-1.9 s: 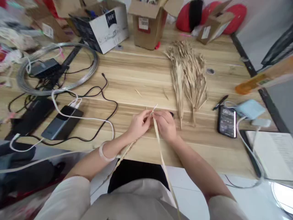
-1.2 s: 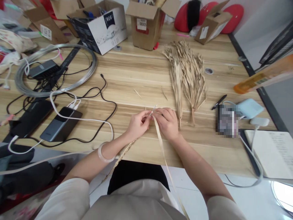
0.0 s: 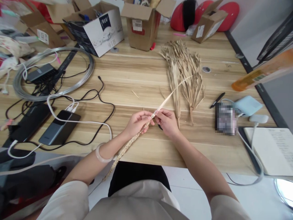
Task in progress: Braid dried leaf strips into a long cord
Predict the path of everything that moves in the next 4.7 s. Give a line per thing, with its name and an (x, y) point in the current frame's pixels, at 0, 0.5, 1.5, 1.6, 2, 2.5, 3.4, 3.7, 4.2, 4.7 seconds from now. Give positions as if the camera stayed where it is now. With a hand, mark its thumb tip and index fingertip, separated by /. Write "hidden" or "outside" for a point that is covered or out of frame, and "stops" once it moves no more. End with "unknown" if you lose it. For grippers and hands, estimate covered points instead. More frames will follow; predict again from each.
left hand: (153, 117)/(153, 116) (153, 115)/(151, 121) (148, 112)/(145, 117) (148, 111)/(145, 116) (150, 112)/(146, 118) (154, 117)/(151, 121) (144, 112)/(143, 104) (147, 112)/(146, 112) (153, 116)/(152, 118) (150, 115)/(148, 118)
right hand: (156, 111)/(155, 116) (155, 111)/(154, 117) (180, 99)/(177, 100) (171, 103)/(173, 101) (155, 115)/(157, 115) (155, 114)/(157, 115) (155, 118)/(154, 122) (154, 114)/(155, 116) (157, 111)/(159, 112) (159, 109)/(162, 111)

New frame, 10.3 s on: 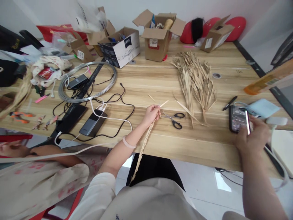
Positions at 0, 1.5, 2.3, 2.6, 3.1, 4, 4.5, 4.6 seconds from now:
left hand: (160, 107)/(160, 110) (167, 110)/(164, 115) (175, 120)/(172, 120) (175, 121)/(174, 119) (169, 116)/(168, 110) (164, 111)/(163, 107) (166, 110)/(165, 107) (165, 109)/(165, 107)

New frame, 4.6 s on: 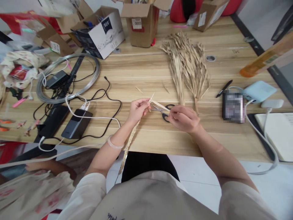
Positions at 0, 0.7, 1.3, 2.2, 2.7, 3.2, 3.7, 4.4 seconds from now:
braided dried leaf cord: (131, 137) (135, 137) (135, 138) (137, 136) (136, 138) (138, 138) stops
left hand: (151, 103)/(151, 100) (158, 111)/(158, 109) (157, 112)/(159, 111) (158, 105)/(158, 111) (159, 107)/(157, 113) (160, 107)/(158, 112) (158, 107)/(156, 110) (157, 106)/(156, 110)
right hand: (171, 113)/(174, 121) (164, 112)/(157, 110) (160, 109)/(160, 111) (160, 108)/(160, 111) (161, 106)/(159, 112) (163, 105)/(161, 111) (180, 93)/(177, 94) (163, 106)/(165, 107)

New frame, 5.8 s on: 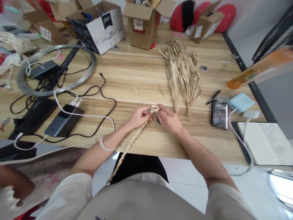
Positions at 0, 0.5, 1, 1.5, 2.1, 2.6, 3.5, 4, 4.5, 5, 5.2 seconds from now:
left hand: (153, 114)/(154, 106) (147, 109)/(148, 100) (147, 110)/(150, 103) (151, 114)/(154, 107) (150, 113)/(153, 110) (152, 114)/(155, 112) (154, 109)/(154, 114) (153, 108)/(153, 114) (153, 109)/(150, 113) (151, 107)/(149, 112) (154, 110)/(151, 114)
right hand: (160, 114)/(156, 116) (159, 117)/(158, 122) (159, 113)/(153, 113) (158, 115)/(153, 113) (157, 116)/(154, 115) (159, 109)/(160, 112) (159, 107)/(158, 110) (160, 106)/(160, 111) (169, 100)/(167, 100) (158, 110)/(159, 109) (156, 112)/(157, 113)

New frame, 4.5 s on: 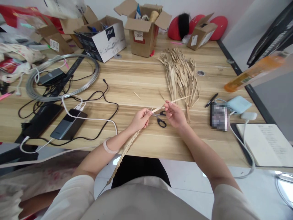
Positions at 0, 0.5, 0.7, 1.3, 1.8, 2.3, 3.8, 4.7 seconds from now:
left hand: (153, 111)/(151, 116) (151, 110)/(149, 115) (154, 112)/(152, 117) (155, 120)/(156, 121) (155, 120)/(156, 121) (152, 117)/(155, 112) (153, 116)/(155, 110) (154, 121)/(157, 109)
right hand: (169, 103)/(166, 103) (159, 113)/(159, 112) (157, 114)/(158, 116) (156, 115)/(156, 118) (158, 114)/(156, 117) (158, 117)/(155, 118) (157, 113)/(158, 115) (159, 115)/(158, 119)

